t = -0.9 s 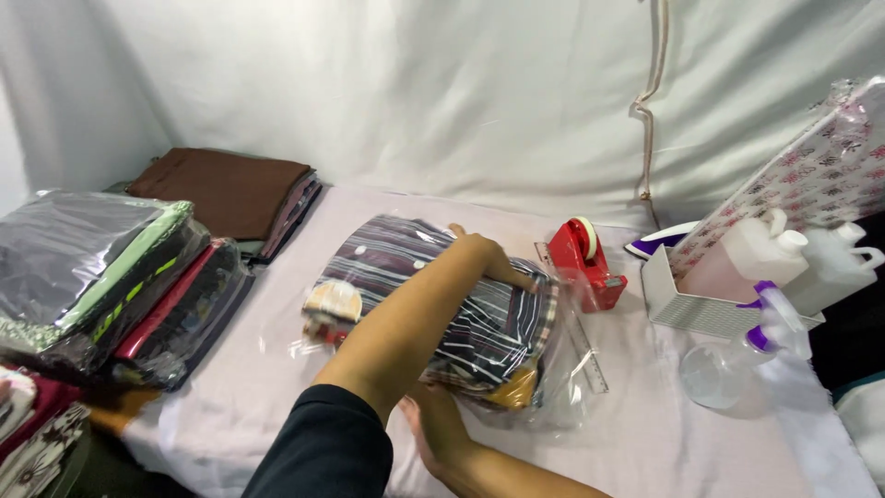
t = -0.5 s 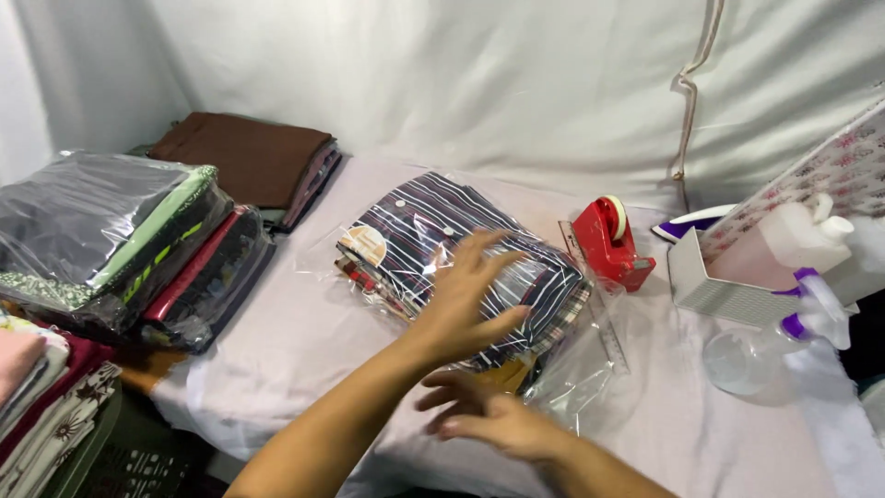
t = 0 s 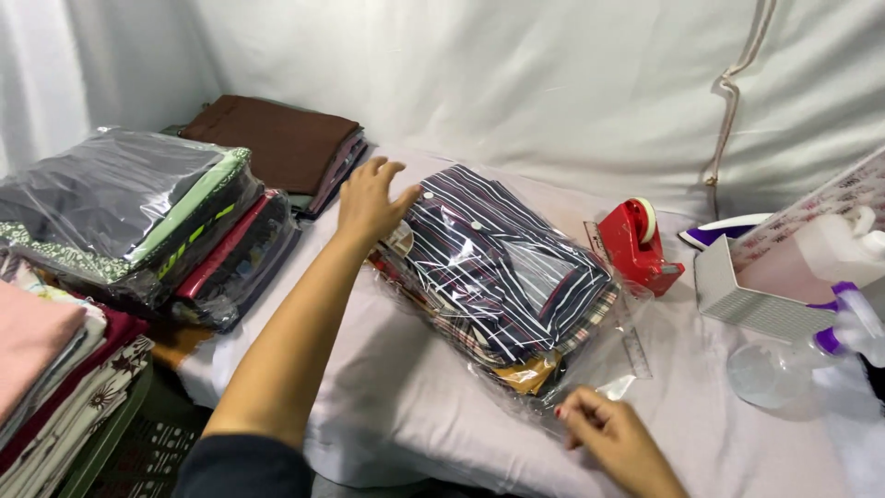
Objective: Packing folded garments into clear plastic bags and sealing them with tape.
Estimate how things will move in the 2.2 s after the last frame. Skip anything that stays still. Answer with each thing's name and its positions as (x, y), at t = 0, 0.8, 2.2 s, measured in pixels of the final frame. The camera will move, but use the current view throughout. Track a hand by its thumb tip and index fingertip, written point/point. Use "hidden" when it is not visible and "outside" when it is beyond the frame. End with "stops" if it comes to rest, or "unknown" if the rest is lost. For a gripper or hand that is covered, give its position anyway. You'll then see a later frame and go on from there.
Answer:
clear plastic bag of folded shirts with striped shirt on top: (491, 277) (490, 278) (490, 249)
left hand: (418, 190)/(400, 165) (415, 233)/(387, 211) (432, 329)/(381, 272)
right hand: (564, 409)/(563, 416) (564, 350)/(560, 331) (568, 294)/(567, 299)

